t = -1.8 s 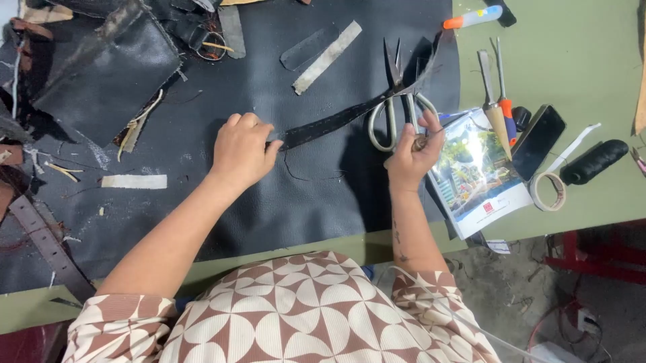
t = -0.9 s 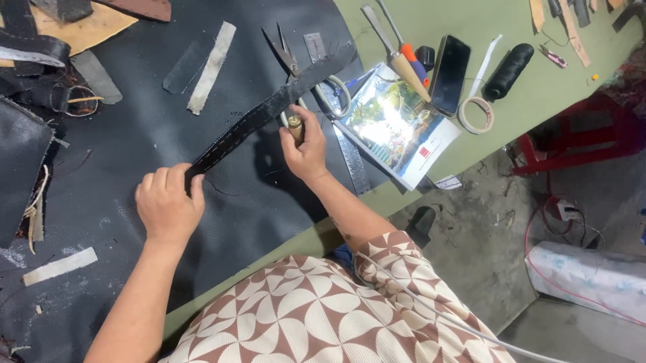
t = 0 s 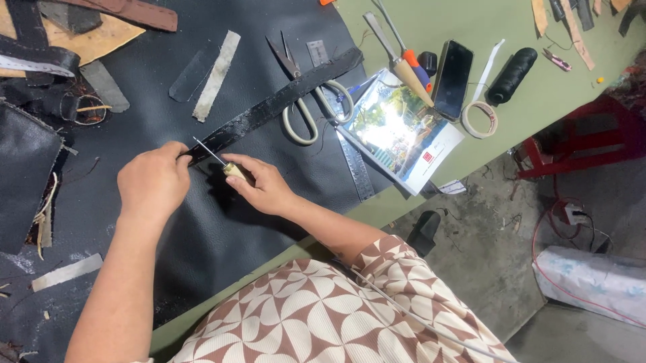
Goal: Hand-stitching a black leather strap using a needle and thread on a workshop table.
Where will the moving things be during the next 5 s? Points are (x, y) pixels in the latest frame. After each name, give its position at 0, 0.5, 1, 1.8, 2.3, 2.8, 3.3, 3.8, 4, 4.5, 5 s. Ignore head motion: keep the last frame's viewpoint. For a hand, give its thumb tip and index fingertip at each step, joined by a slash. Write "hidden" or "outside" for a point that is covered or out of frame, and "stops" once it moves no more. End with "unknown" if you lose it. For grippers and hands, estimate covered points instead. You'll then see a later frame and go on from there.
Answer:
black leather strap: (266, 110) (268, 109) (268, 102) (258, 105) (261, 103) (258, 104) (259, 103) (259, 103) (259, 104) (268, 104) (260, 95)
wooden-handled stitching awl: (229, 168) (230, 169) (230, 171) (227, 174) (226, 173) (225, 173) (224, 173) (225, 174) (223, 174) (222, 175) (213, 175)
right hand: (229, 178)/(224, 156) (232, 177)/(226, 156) (231, 178)/(225, 159) (232, 179)/(220, 164) (229, 177)/(218, 163) (231, 176)/(217, 163) (231, 175)/(217, 163) (232, 175)/(217, 164) (230, 175)/(216, 163) (227, 175)/(216, 163) (217, 179)/(207, 163)

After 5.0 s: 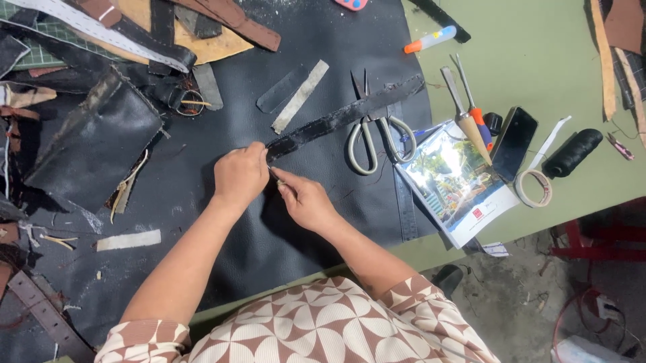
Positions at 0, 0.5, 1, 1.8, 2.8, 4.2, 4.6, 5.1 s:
black leather strap: (338, 119) (335, 119) (335, 118) (322, 122) (322, 119) (324, 118) (321, 123) (331, 132)
wooden-handled stitching awl: (279, 182) (277, 185) (276, 185) (287, 183) (297, 183) (293, 190) stops
dark brown thread: (358, 188) (358, 188) (358, 188) (256, 158) hidden (236, 181) (162, 195) (162, 195)
left hand: (262, 151)/(260, 156) (261, 152)/(259, 157) (260, 151)/(259, 158) (247, 166)/(254, 146) unknown
right hand: (281, 185)/(275, 169) (281, 188)/(272, 172) (281, 188)/(272, 171) (287, 190)/(281, 177) (297, 189)/(289, 175) (289, 190)/(286, 174) (286, 192)/(285, 174) (282, 193)/(282, 172)

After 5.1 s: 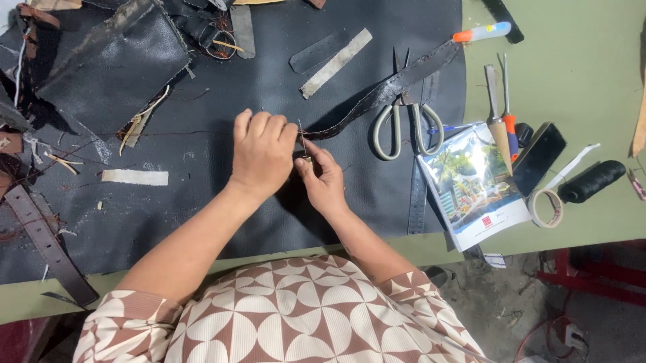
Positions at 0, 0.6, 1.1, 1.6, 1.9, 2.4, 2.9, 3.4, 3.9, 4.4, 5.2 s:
black leather strap: (363, 106) (365, 109) (365, 112) (359, 102) (358, 101) (358, 100) (358, 100) (358, 101) (359, 100) (355, 96) (351, 90)
wooden-handled stitching awl: (307, 158) (308, 159) (308, 161) (316, 165) (317, 169) (319, 169) (319, 166) (309, 170) (310, 165) (361, 132) (643, 253)
dark brown thread: (187, 132) (187, 132) (182, 131) (184, 132) (184, 135) (183, 135) (180, 136) (179, 137) (180, 136) (326, 132) (367, 154)
left hand: (291, 130)/(291, 130) (293, 137)/(292, 137) (291, 133)/(292, 137) (289, 132)/(291, 137) (290, 132)/(292, 136) (287, 132)/(291, 137) (286, 130)/(290, 137) (285, 129)/(289, 137) (286, 127)/(290, 134) (284, 128)/(289, 134) (272, 118)/(278, 120)
right hand: (299, 159)/(303, 138) (300, 163)/(306, 139) (301, 167)/(305, 144) (310, 170)/(309, 148) (313, 175)/(312, 156) (313, 175)/(314, 157) (317, 170)/(316, 155) (308, 172)/(305, 159) (308, 166)/(306, 154) (356, 139)/(352, 119) (613, 249)/(645, 240)

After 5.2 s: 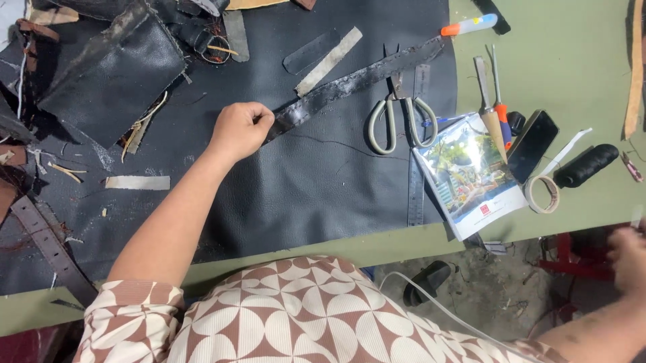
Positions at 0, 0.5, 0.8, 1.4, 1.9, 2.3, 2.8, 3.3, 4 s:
black leather strap: (343, 87) (331, 77) (314, 74) (298, 113) (295, 103) (295, 103) (294, 103) (293, 103) (298, 99)
wooden-handled stitching awl: (638, 232) (340, 160) (310, 160) (351, 144) (298, 159) stops
dark brown thread: (363, 152) (373, 157) (377, 148) stops
left hand: (267, 118)/(274, 120) (265, 129)/(266, 124) (278, 136)/(291, 134) (285, 139)/(290, 133) (277, 134)/(284, 125) stops
right hand: (609, 230)/(639, 219) (320, 163)/(326, 143) (284, 166)/(295, 132) (340, 138)/(341, 123) (300, 162)/(292, 143) stops

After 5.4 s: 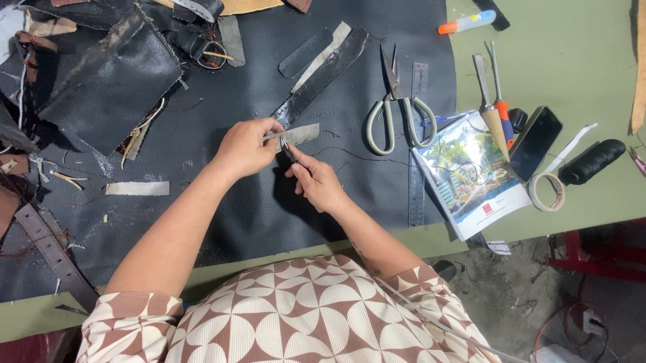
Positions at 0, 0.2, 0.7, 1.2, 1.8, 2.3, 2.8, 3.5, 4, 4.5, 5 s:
black leather strap: (293, 104) (294, 103) (294, 103) (293, 107) (292, 111) (293, 113) (294, 113) (295, 115) (191, 145) (150, 176) (159, 176)
wooden-handled stitching awl: (294, 159) (294, 159) (294, 159) (293, 163) (292, 166) (292, 170) (293, 167) (307, 158) (311, 162) (287, 163) (290, 166)
left hand: (274, 142)/(283, 134) (274, 142)/(282, 134) (274, 140)/(282, 133) (283, 136)/(283, 134) (287, 141)/(286, 142) (287, 142)/(287, 143) (286, 146)/(287, 148) (297, 151)/(292, 131) (160, 143)/(180, 150) (245, 181)/(239, 164) (274, 146)/(276, 141)
right hand: (297, 165)/(290, 146) (297, 166)/(290, 146) (297, 165)/(290, 146) (296, 166)/(290, 146) (297, 169)/(291, 146) (296, 170)/(290, 148) (296, 169)/(290, 148) (309, 159)/(300, 148) (311, 165)/(303, 153) (289, 166)/(280, 153) (287, 167)/(282, 154)

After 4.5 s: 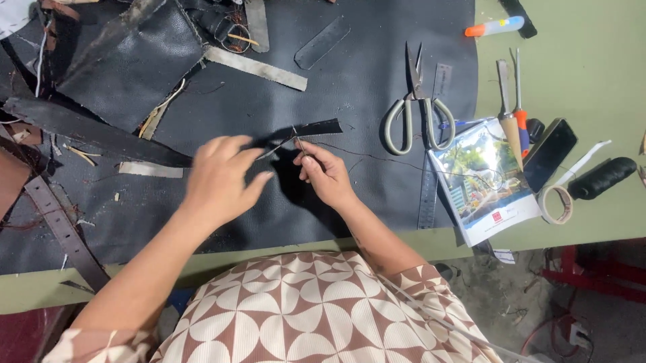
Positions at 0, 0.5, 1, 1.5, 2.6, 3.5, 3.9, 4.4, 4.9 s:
black leather strap: (167, 157) (176, 158) (172, 155) (175, 156) (175, 151) (182, 148) (182, 146) (190, 147) (190, 143)
wooden-handled stitching awl: (305, 155) (307, 158) (306, 157) (312, 159) (316, 157) stops
left hand: (263, 170)/(258, 152) (294, 136)/(296, 131) (293, 131)/(294, 130) (296, 119)/(298, 119) (294, 136)/(297, 137) (303, 142)/(313, 129) (306, 144)/(315, 129) (303, 139)/(310, 133) (296, 135)/(303, 137)
right hand: (306, 158)/(298, 144) (304, 159)/(299, 145) (307, 158)/(300, 147) (312, 162)/(307, 151) (309, 163)/(311, 145) (316, 164)/(315, 150) stops

